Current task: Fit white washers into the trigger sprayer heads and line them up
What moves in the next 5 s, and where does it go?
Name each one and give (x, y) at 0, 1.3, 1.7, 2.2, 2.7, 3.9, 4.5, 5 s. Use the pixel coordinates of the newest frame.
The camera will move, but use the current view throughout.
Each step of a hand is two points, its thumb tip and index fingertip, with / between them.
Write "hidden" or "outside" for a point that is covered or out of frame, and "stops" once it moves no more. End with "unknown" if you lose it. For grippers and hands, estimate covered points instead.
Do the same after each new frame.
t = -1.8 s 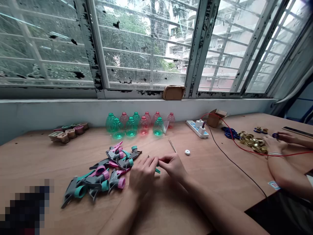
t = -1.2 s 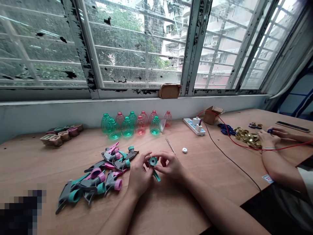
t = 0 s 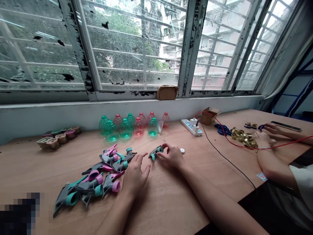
teal and grey trigger sprayer head: (128, 156) (143, 145) (153, 162) (157, 178) (154, 167) stops
small white washer: hidden (182, 150) (182, 150) (175, 149) (156, 167) hidden hidden hidden
left hand: (148, 165)/(149, 154) (146, 149)/(146, 147) (154, 167)/(158, 160) (158, 187)/(160, 180) (155, 172)/(155, 155) (156, 175)/(158, 161) (156, 176)/(161, 167) (156, 175)/(160, 168)
right hand: (160, 154)/(162, 149) (183, 154)/(182, 149) (182, 153)/(182, 150) (174, 150)/(175, 149) (156, 177)/(154, 166) (157, 171)/(156, 173) (158, 171)/(160, 174) (159, 170)/(162, 174)

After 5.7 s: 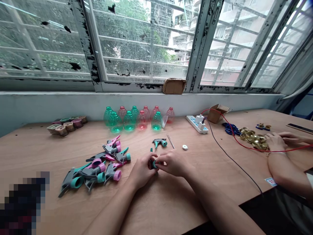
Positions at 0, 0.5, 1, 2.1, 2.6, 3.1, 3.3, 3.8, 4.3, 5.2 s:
teal and grey trigger sprayer head: (153, 163) (154, 162) (153, 162) (151, 144) stops
teal and grey trigger sprayer head: (123, 157) (123, 157) (123, 157) (123, 157) (126, 154) (149, 153) (156, 163) (157, 167) (156, 167) (153, 164)
small white washer: hidden hidden hidden (184, 145) (184, 146) (184, 147) (184, 147) (184, 148) (184, 148) (155, 164)
left hand: (155, 169)/(160, 160) (156, 168)/(159, 158) (155, 167)/(156, 163) (147, 146)/(154, 140) (127, 153)/(129, 150) (150, 157)/(151, 150) (157, 169)/(160, 161) (156, 173)/(162, 165) (157, 173)/(163, 166) (155, 169)/(160, 162)
right hand: (158, 164)/(158, 166) (164, 167)/(158, 168) (163, 167)/(157, 167) (185, 150)/(185, 142) (185, 148)/(185, 145) (186, 151)/(184, 146) (184, 148)/(184, 146) (186, 149)/(182, 147) (187, 151)/(182, 148) (155, 165)/(157, 163)

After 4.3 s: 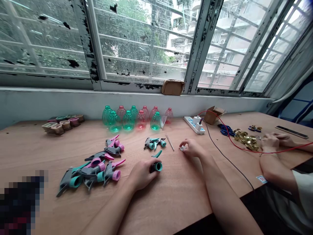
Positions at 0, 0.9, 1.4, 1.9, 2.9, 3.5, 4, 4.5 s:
teal and grey trigger sprayer head: (156, 166) (153, 163) (152, 161) (152, 161) (141, 145) stops
pink and grey trigger sprayer head: (115, 149) (115, 149) (115, 149) (115, 149) hidden (123, 145) (156, 155) (157, 162)
small white washer: (182, 148) (155, 163) hidden hidden hidden hidden hidden hidden
small white washer: hidden hidden hidden hidden (178, 143) (178, 144) (162, 147) (157, 163)
left hand: (156, 172)/(162, 164) (155, 168)/(159, 161) (154, 166)/(158, 159) (154, 164)/(159, 161) (134, 142)/(141, 134) (123, 149)/(125, 145) (153, 158)/(154, 150) (157, 167)/(161, 158)
right hand: (185, 150)/(180, 148) (156, 164)/(157, 162) (155, 162)/(153, 163) (157, 161)/(157, 165) (177, 144)/(177, 143) (177, 144)/(176, 142) (165, 148)/(162, 148) (158, 162)/(157, 160)

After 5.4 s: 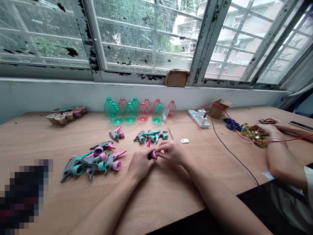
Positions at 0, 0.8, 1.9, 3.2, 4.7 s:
pink and grey trigger sprayer head: (153, 154) (153, 155) (139, 130) (131, 137) (131, 137)
pink and grey trigger sprayer head: (117, 135) (117, 135) (117, 135) (152, 153) (151, 154)
left hand: (155, 158)/(160, 151) (155, 157)/(160, 153) (136, 133)/(144, 129) (153, 156)/(157, 149) (151, 156)/(155, 154)
right hand: (155, 154)/(154, 154) (155, 154)/(155, 156) (165, 139)/(165, 143) (184, 142)/(181, 140) (153, 154)/(151, 155)

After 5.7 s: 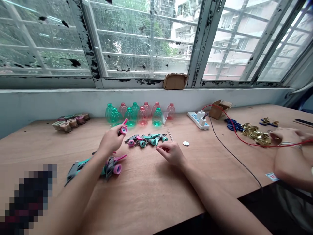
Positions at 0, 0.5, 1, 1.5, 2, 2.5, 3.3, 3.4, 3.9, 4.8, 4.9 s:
pink and grey trigger sprayer head: (122, 130) (122, 141) stops
pink and grey trigger sprayer head: (106, 151) (106, 151) (104, 145) (155, 166) (156, 168) (156, 167) (151, 157) stops
small white washer: hidden hidden (186, 144) (186, 144) (186, 144) (190, 149) (160, 153) (154, 156) hidden hidden hidden
left hand: (127, 136)/(129, 130) (114, 146)/(120, 142) (121, 139)/(120, 137) (157, 164)/(159, 158) (154, 176)/(166, 169) (155, 174)/(164, 165) (152, 163)/(158, 156) (152, 161)/(158, 154) (153, 161)/(158, 153) (153, 160)/(157, 156) (153, 160)/(158, 157)
right hand: (158, 149)/(157, 152) (161, 148)/(162, 150) (187, 144)/(188, 141) (185, 145)/(188, 145) (188, 148)/(189, 147) (190, 148)/(191, 149) (160, 157)/(160, 152) (155, 158)/(154, 155) (153, 157)/(153, 155) stops

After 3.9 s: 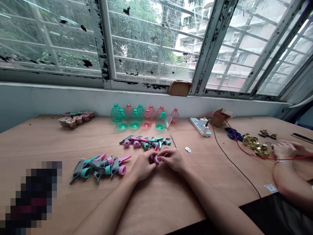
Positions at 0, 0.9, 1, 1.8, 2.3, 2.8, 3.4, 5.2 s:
pink and grey trigger sprayer head: (155, 159) (156, 159) (156, 159) (145, 141) (122, 139) (121, 142) stops
pink and grey trigger sprayer head: (118, 168) (118, 168) (118, 168) (118, 168) (118, 168) (131, 165) (158, 161) (111, 132)
left hand: (157, 162)/(163, 155) (157, 162)/(162, 158) (158, 162)/(162, 159) (146, 145)/(148, 138) (123, 139)/(123, 134) (135, 167)/(138, 162) (160, 165)/(162, 161) (114, 137)/(117, 131)
right hand: (158, 158)/(158, 157) (158, 159)/(157, 159) (158, 160)/(157, 159) (166, 149)/(164, 150) (190, 147)/(190, 142) (189, 150)/(189, 148) (187, 150)/(187, 150) (186, 147)/(187, 143)

